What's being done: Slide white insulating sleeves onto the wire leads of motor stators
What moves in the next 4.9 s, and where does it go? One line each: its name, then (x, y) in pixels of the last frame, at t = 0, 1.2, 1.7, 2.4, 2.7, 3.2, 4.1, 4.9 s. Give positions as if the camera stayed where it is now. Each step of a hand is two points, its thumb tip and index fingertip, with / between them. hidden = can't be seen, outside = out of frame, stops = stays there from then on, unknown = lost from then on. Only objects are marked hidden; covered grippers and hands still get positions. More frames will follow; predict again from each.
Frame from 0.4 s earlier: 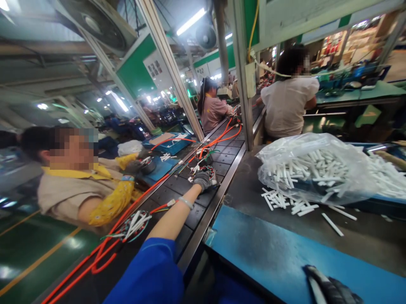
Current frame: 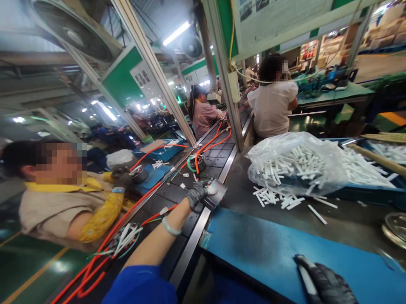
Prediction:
motor stator with orange cable: (214, 193) (258, 233) (262, 239) (258, 236) (258, 234) (263, 233) stops

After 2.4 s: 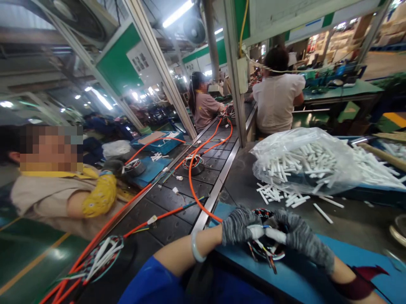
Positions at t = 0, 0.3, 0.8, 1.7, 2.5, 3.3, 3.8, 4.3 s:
motor stator with orange cable: (265, 236) (266, 233) (270, 232) (271, 232) (272, 232) (269, 231) (265, 224) (263, 221)
white insulating sleeve: (323, 213) (323, 213) (323, 213) (323, 213) (323, 213) (323, 213) (312, 213) (297, 225)
left hand: (264, 233)/(255, 234) (264, 229)/(257, 232) (271, 224)/(260, 221) (274, 226)/(265, 221) (280, 229)/(265, 225) (253, 249)/(260, 220) (277, 250)/(270, 212) (258, 241)/(265, 233)
right hand: (264, 229)/(268, 229) (263, 223)/(268, 229) (290, 227)/(284, 223) (286, 226)/(283, 222) (284, 225)/(280, 223) unknown

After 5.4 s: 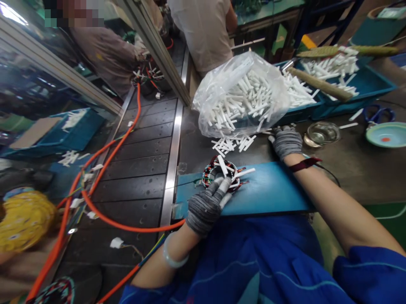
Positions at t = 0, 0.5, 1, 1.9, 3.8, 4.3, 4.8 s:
motor stator with orange cable: (221, 177) (213, 181) (214, 178) (217, 176) (61, 214) stops
white insulating sleeve: (268, 133) (273, 153) (253, 178) (249, 191) hidden hidden hidden
left hand: (227, 191)/(229, 179) (228, 193)/(234, 184) (228, 193)/(232, 184) (228, 195)/(232, 188) (206, 190)/(199, 175) (240, 206)/(235, 188) (238, 205)/(237, 190)
right hand: (270, 135)/(274, 133) (273, 154)/(271, 150) (260, 180)/(253, 175) (242, 195)/(236, 197) unknown

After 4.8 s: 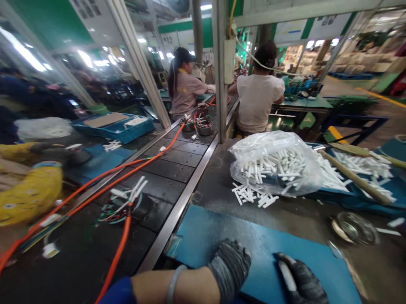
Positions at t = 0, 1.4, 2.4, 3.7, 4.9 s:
left hand: (245, 274)/(247, 252) (244, 291)/(246, 253) (243, 288)/(246, 250) (245, 288)/(246, 250) (245, 295)/(246, 254)

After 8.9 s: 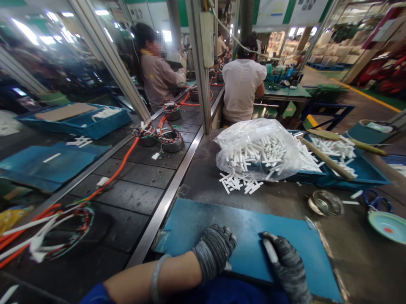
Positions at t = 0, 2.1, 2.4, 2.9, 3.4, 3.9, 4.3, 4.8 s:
motor stator with orange cable: (171, 141) (159, 192) (185, 217) (216, 226) (209, 236) (223, 233) (221, 237) (223, 234)
left hand: (234, 272)/(235, 237) (163, 198)/(159, 186) (202, 230)/(194, 215) (176, 204)/(182, 192) (164, 224)/(174, 212) (205, 203)/(207, 199) (198, 226)/(198, 206) (196, 253)/(204, 224)
right hand: (267, 244)/(263, 233) (267, 249)/(263, 235) (267, 244)/(262, 233) (235, 240)/(231, 232) (197, 257)/(207, 214) (241, 216)/(236, 204) (235, 261)/(229, 248) (243, 225)/(237, 222)

